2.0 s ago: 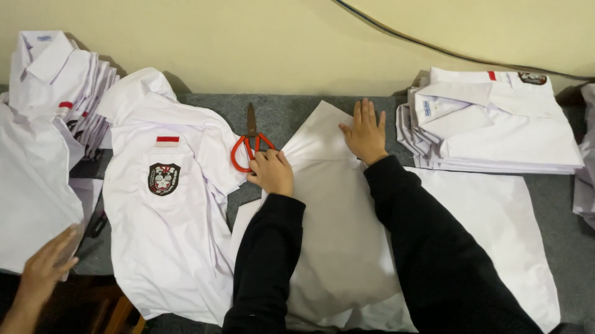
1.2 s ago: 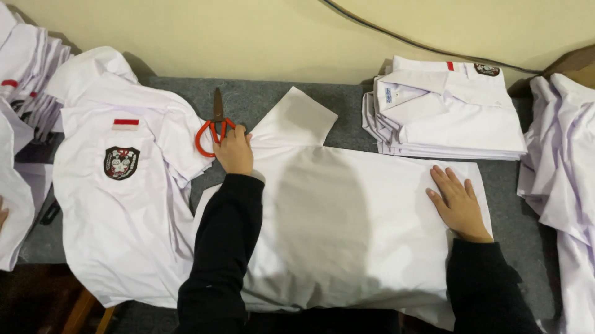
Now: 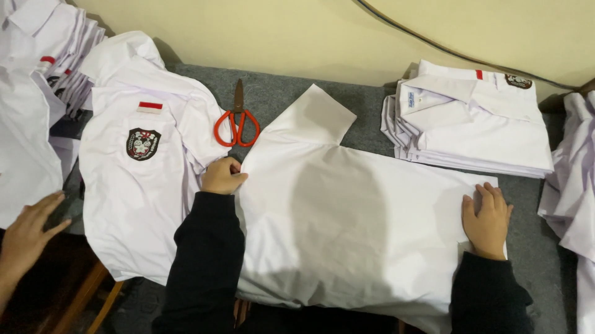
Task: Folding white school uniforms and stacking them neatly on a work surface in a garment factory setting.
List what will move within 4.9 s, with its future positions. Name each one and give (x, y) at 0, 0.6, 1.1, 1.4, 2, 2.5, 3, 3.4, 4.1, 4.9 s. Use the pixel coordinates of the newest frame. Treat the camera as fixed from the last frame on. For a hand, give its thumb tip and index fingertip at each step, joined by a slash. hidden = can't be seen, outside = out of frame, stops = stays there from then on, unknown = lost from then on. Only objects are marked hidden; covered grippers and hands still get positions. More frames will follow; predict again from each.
left hand: (245, 176)/(240, 174) (240, 174)/(239, 174) (237, 167)/(237, 174) (240, 168)/(238, 174) (254, 151)/(250, 155) (264, 145)/(254, 148) (264, 138)/(256, 144) (307, 156)/(300, 146) (335, 185)/(330, 158) (262, 146)/(256, 145)
right hand: (468, 201)/(478, 187) (468, 201)/(478, 187) (469, 201)/(479, 187) (469, 201)/(479, 187) (469, 200)/(479, 187) (469, 201)/(479, 187) (473, 194)/(489, 181) (411, 193)/(427, 171) (479, 188)/(481, 174) (495, 184)/(505, 178)

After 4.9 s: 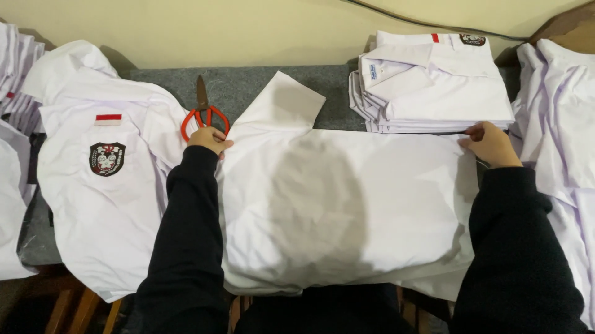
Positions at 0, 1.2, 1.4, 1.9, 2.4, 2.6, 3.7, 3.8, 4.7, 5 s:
left hand: (232, 141)/(225, 141) (323, 183)/(322, 179) (325, 186)/(322, 183) (317, 172)/(312, 172) (194, 81)/(197, 84) (180, 71)/(183, 70) (225, 157)/(216, 162) (225, 158)/(217, 161) (220, 157)/(217, 157) (224, 157)/(219, 155)
right hand: (461, 142)/(469, 135) (353, 163)/(352, 156) (359, 160)/(359, 154) (361, 159)/(361, 154) (365, 156)/(363, 152) (368, 154)/(365, 153) (485, 165)/(486, 165) (482, 168)/(482, 169) (466, 163)/(475, 168) (468, 169)/(473, 171)

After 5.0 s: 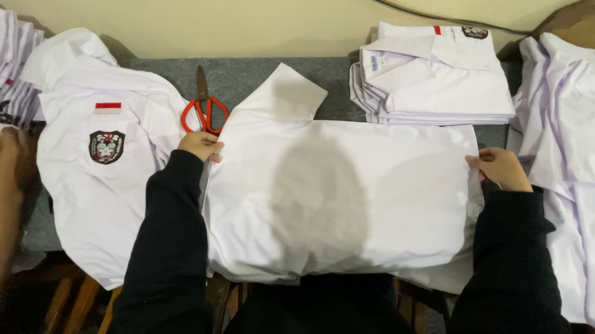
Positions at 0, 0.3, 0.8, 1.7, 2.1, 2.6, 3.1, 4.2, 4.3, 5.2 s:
white short-sleeved uniform shirt: (337, 195) (339, 195) (339, 194) (342, 193) (341, 193) (345, 197) (341, 215) (340, 214) (342, 209) (344, 191)
left hand: (224, 144)/(220, 142) (222, 145)/(220, 146) (224, 140)/(223, 142) (239, 112)/(232, 108) (240, 111)/(238, 109) (230, 130)/(224, 126) (226, 196)/(218, 190) (221, 151)/(217, 154) (218, 143)/(214, 144) (286, 130)/(281, 113)
right hand: (467, 159)/(473, 161) (470, 156)/(474, 160) (466, 153)/(472, 152) (463, 130)/(471, 129) (470, 128)/(472, 128) (492, 140)/(493, 144) (487, 202)/(483, 198) (467, 165)/(473, 170) (474, 158)/(481, 161) (402, 133)/(412, 122)

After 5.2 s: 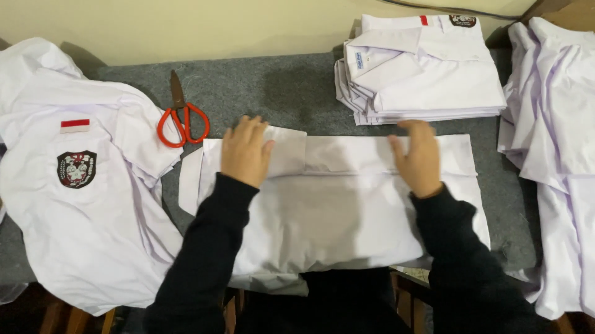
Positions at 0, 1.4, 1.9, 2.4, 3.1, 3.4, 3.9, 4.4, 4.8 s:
left hand: (270, 140)/(263, 123) (242, 147)/(230, 132) (245, 152)/(237, 140) (228, 222)/(232, 212) (218, 183)/(219, 197) (217, 180)/(218, 194) (214, 183)/(216, 195) (218, 185)/(217, 196) (186, 156)/(191, 149)
right hand: (392, 136)/(401, 125) (426, 152)/(448, 136) (427, 153)/(448, 136) (435, 156)/(450, 140) (474, 178)/(477, 184) (472, 171)/(479, 178) (474, 174)/(481, 178) (470, 178)/(478, 178) (476, 151)/(485, 146)

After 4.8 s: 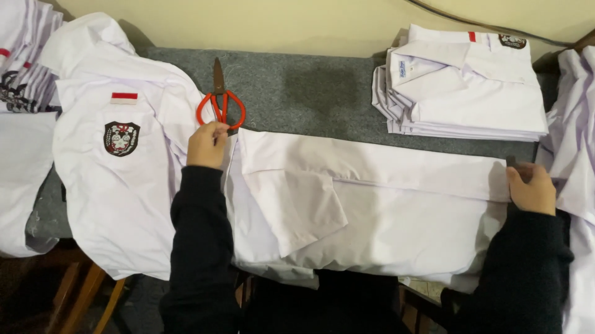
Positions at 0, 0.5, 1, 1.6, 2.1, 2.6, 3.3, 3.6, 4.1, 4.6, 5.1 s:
left hand: (222, 136)/(227, 130) (239, 133)/(246, 128) (236, 132)/(238, 130) (236, 130)/(238, 127) (240, 124)/(235, 133) (238, 124)/(234, 133) (231, 119)/(225, 126) (297, 136)/(295, 122) (308, 161)/(297, 132) (331, 179)/(330, 170) (327, 187)/(324, 181)
right hand: (511, 170)/(521, 167) (496, 160)/(496, 156) (496, 161)/(499, 162) (495, 161)/(498, 161) (494, 160)/(498, 158) (493, 161)/(497, 159) (495, 160)/(513, 154) (364, 148)/(370, 130) (340, 169)/(340, 146) (353, 167)/(349, 146) (353, 167)/(348, 146)

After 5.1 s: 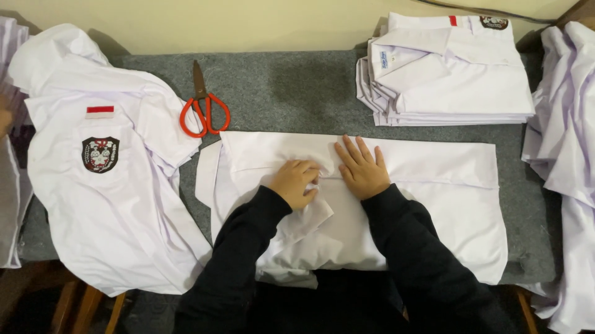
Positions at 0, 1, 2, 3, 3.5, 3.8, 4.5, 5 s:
left hand: (317, 189)/(314, 183) (329, 175)/(329, 149) (327, 178)/(327, 147) (262, 153)/(245, 133) (219, 133)/(215, 141) (225, 134)/(227, 144) (219, 136)/(217, 140) (292, 151)/(283, 134)
right hand: (341, 167)/(335, 145) (335, 160)/(342, 139) (415, 162)/(428, 146) (452, 162)/(473, 147) (461, 166)/(471, 148) (463, 167)/(470, 148) (469, 168)/(473, 150) (344, 161)/(352, 135)

